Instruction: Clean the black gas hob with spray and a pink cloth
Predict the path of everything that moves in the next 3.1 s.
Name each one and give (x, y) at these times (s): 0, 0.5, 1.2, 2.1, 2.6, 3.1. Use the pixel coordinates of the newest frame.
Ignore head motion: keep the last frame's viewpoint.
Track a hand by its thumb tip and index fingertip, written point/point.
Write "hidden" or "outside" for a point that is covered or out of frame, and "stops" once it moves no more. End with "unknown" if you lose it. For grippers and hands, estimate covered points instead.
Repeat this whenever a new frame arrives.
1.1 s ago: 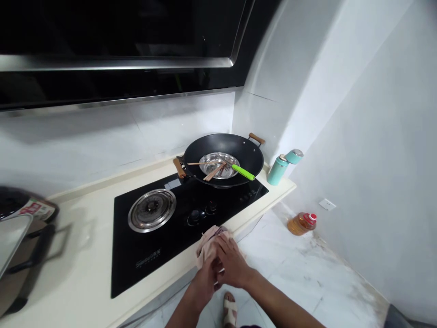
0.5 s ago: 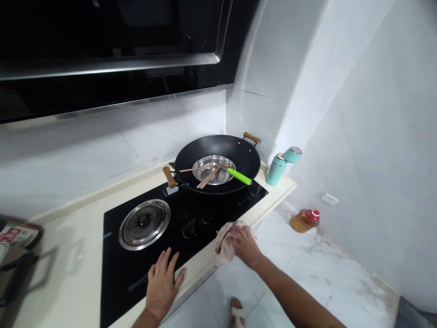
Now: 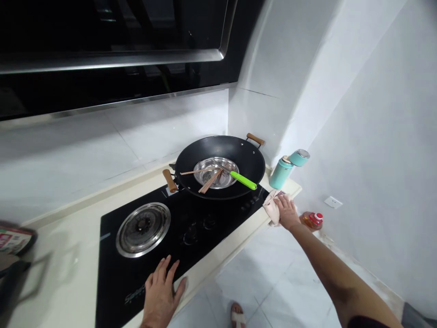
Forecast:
pink cloth: (274, 207) (210, 265) (271, 209) (247, 218) (232, 223) (232, 226)
right hand: (280, 217)/(275, 201) (208, 272)/(204, 264) (281, 219)/(271, 208) unknown

